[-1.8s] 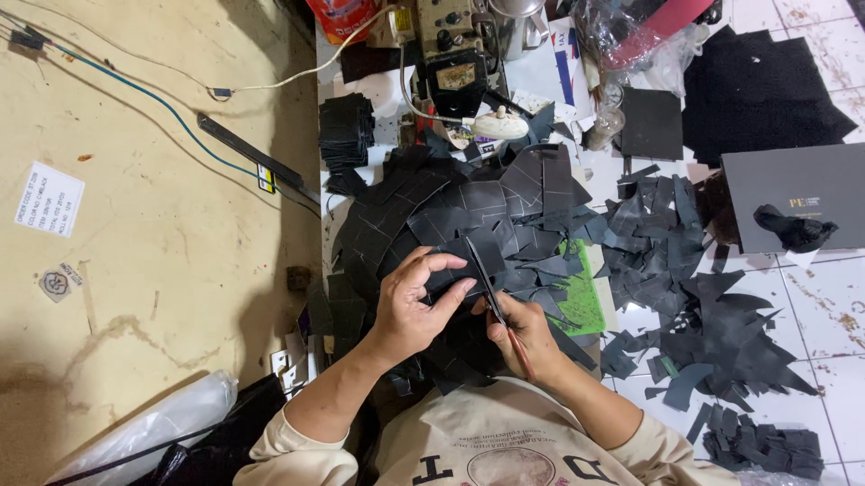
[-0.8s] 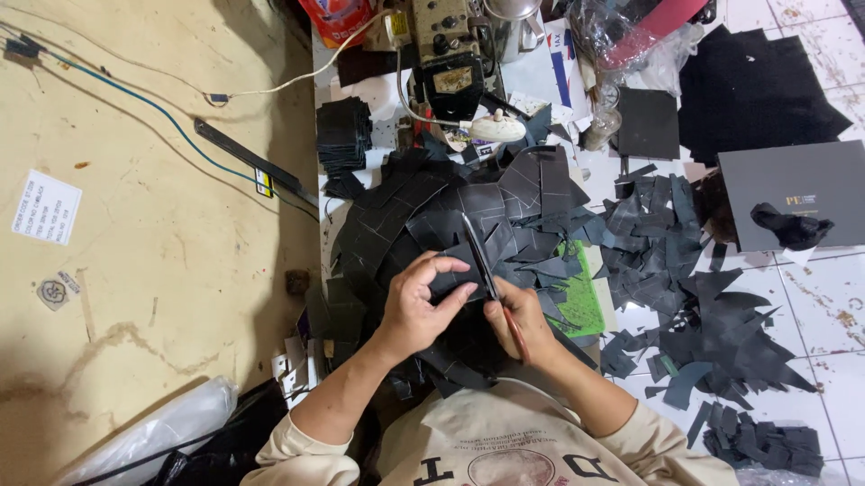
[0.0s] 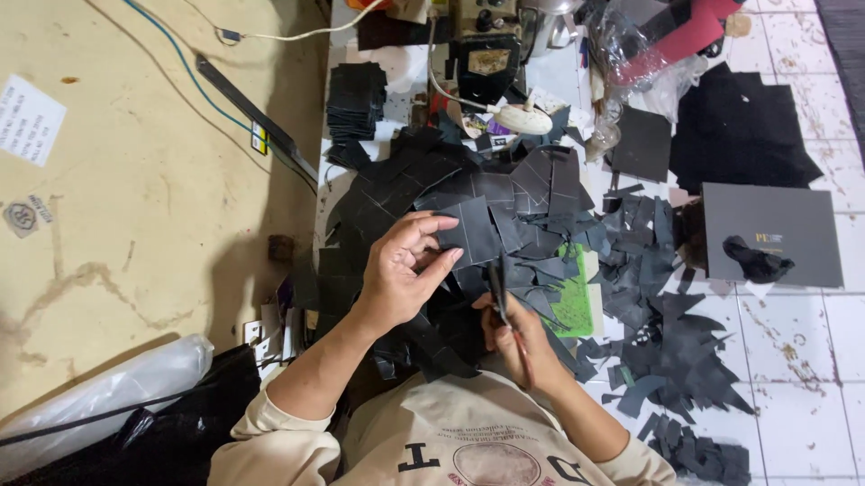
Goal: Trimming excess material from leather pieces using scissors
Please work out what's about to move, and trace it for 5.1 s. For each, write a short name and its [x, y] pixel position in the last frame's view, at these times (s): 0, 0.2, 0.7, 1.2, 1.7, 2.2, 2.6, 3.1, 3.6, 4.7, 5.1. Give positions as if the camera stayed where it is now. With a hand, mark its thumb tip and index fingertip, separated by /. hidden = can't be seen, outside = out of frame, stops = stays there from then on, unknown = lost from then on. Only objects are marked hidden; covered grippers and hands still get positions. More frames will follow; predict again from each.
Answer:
red-handled scissors: [504, 311] [496, 314] [493, 305] [495, 308] [498, 305] [502, 304] [504, 299] [557, 265] [556, 272] stops
small black leather piece: [468, 232] [475, 238] [476, 243] [470, 253] [473, 254] [478, 261] [478, 266] [461, 220] hidden [475, 240] [500, 229]
left hand: [456, 253]/[454, 221] [468, 261]/[466, 227] [473, 262]/[469, 230] [470, 265]/[465, 232] [478, 276]/[475, 245] [484, 284]/[483, 254] [486, 288]/[485, 257] [465, 247]/[468, 198] [485, 246]/[505, 233] [461, 243]/[469, 238] [483, 234]/[497, 217]
right hand: [503, 326]/[475, 308] [488, 327]/[468, 302] [487, 319]/[469, 301] [486, 330]/[472, 315] [491, 322]/[474, 314] [494, 321]/[482, 322] [496, 309]/[486, 318] [583, 268]/[528, 269] [581, 277]/[529, 273] [566, 277]/[529, 275] [565, 276]/[531, 274]

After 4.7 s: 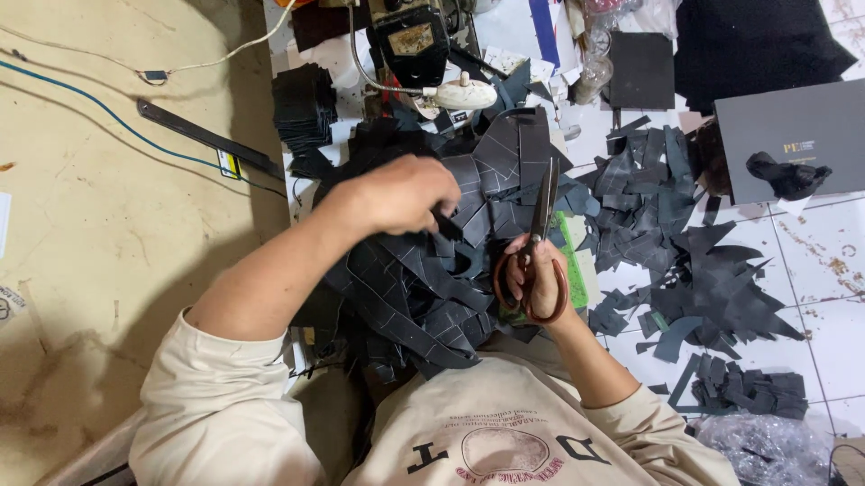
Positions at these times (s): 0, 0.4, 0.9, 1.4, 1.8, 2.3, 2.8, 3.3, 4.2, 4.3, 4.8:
red-handled scissors: [535, 242] [536, 240] [535, 240] [535, 235] [504, 262] [483, 272] [510, 249] [554, 231] [562, 233] stops
small black leather piece: [445, 223] [465, 206] [440, 213] [412, 220] [395, 235] [377, 241] [311, 243] [176, 115] [247, 73] [250, 71] [256, 58]
left hand: [431, 229]/[438, 223] [447, 216]/[457, 196] [484, 226]/[482, 198] [424, 219]/[418, 200] [424, 243]/[419, 218] [427, 242]/[423, 217] [389, 227]/[390, 206] [278, 112]/[279, 99] [312, 103]/[313, 74] [308, 93]/[313, 70] [305, 70]/[328, 54]
right hand: [544, 242]/[510, 246] [543, 241]/[511, 245] [541, 238]/[510, 244] [538, 239]/[511, 241] [477, 268]/[496, 282] [465, 280]/[494, 277] [486, 259]/[508, 270] [547, 238]/[528, 245] [552, 239]/[537, 243] stops

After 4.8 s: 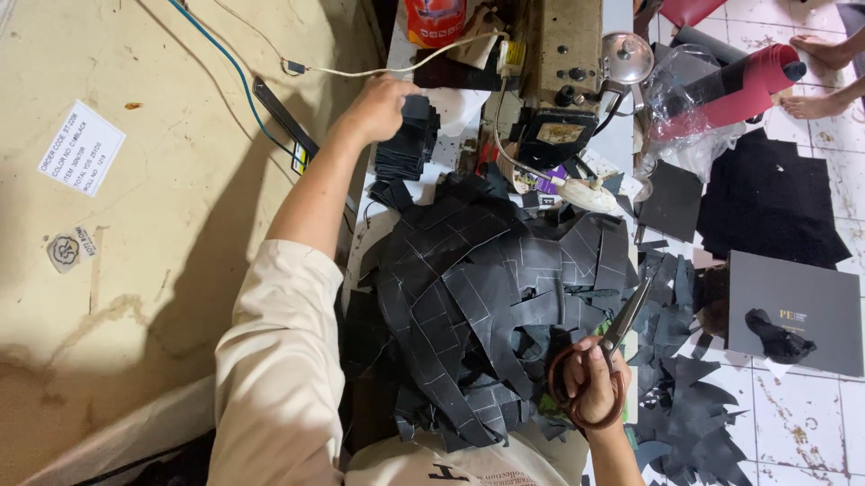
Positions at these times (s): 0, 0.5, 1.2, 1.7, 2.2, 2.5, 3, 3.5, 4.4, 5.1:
red-handled scissors: [607, 346] [609, 347] [608, 350] [609, 343] [606, 346] [598, 364] [589, 373] [581, 388] [523, 410] [524, 406]
small black leather piece: [418, 112] [420, 114] [421, 113] [397, 121] stops
marked black leather strip: hidden hidden hidden [449, 195] [451, 200] [461, 228] [462, 332] [460, 335] [473, 348] [474, 349]
left hand: [397, 101]/[422, 94] [419, 120]/[419, 95] [413, 125]/[430, 101] [407, 118]/[417, 74] [439, 218]/[431, 188] [446, 246]/[440, 233] [490, 353]/[486, 332] [486, 341]/[487, 338] [506, 353]/[503, 357] [506, 354]/[507, 362]
right hand: [597, 350]/[579, 346] [599, 352]/[582, 347] [597, 353]/[579, 349] [597, 349]/[580, 344] [594, 348]/[577, 346] [579, 360]/[568, 355] [561, 371]/[566, 406] [585, 407]/[544, 383] [511, 426]/[491, 383] [521, 433]/[491, 393]

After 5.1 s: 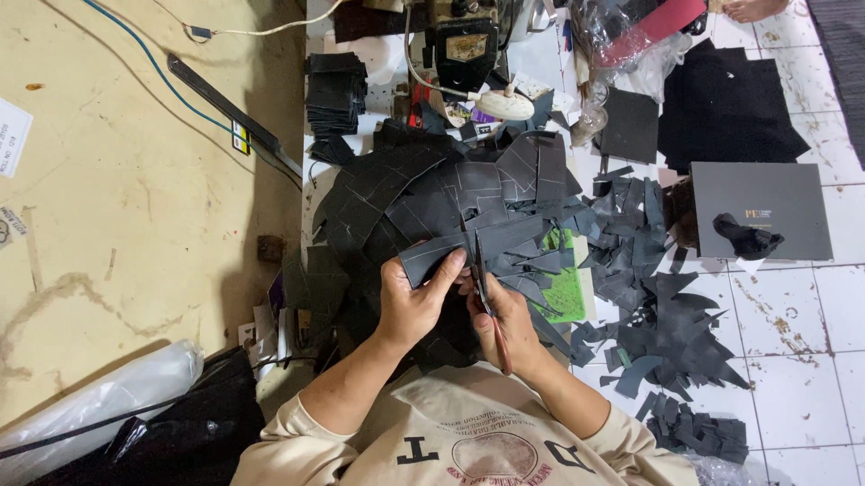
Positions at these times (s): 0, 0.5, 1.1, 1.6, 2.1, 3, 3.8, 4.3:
marked black leather strip: [432, 257] [435, 258] [434, 260] [445, 268] [435, 252] [449, 256] [449, 231] [450, 236]
left hand: [462, 255]/[465, 264] [465, 256]/[465, 266] [467, 256]/[469, 267] [476, 266]/[476, 276] [450, 251]/[453, 248] [462, 258]/[460, 252] [460, 244]/[452, 225] [459, 253]/[452, 226]
right hand: [481, 320]/[458, 302] [483, 321]/[460, 300] [484, 319]/[463, 307] [495, 309]/[471, 311] [498, 310]/[460, 308] [503, 313]/[467, 304] [490, 317]/[463, 301] [494, 317]/[463, 301]

